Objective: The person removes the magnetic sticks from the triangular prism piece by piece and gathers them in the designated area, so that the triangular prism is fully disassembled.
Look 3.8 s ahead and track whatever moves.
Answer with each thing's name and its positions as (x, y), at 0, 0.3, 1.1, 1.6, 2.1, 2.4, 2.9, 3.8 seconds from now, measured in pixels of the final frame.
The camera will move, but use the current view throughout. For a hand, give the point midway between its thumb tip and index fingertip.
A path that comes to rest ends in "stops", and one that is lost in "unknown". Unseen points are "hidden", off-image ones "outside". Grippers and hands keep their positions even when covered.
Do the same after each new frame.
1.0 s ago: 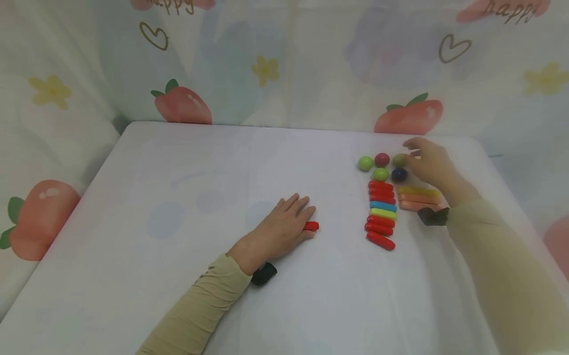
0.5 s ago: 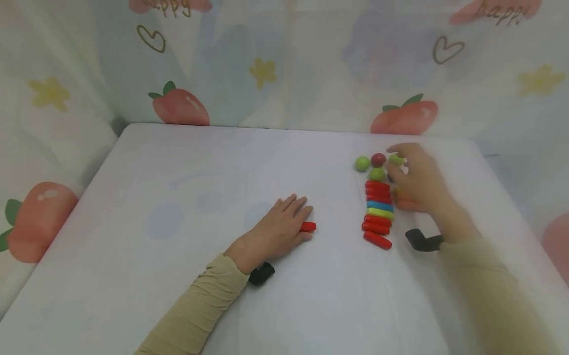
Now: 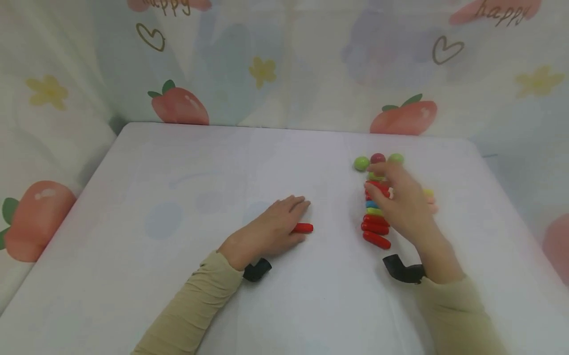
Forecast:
short red magnetic stick: (302, 228) (302, 228) (306, 229) (315, 225) (319, 225) (330, 215) (345, 209) (375, 231)
green magnetic ball: hidden (284, 228) (286, 228) (294, 223) (298, 224) (294, 220) (296, 213) (313, 177)
left hand: (316, 219) (308, 223) (301, 234) (311, 231) (315, 230) (311, 226) (312, 217) (328, 180)
right hand: (375, 179) (361, 189) (315, 233) (318, 229) (321, 228) (332, 219) (347, 212) (375, 234)

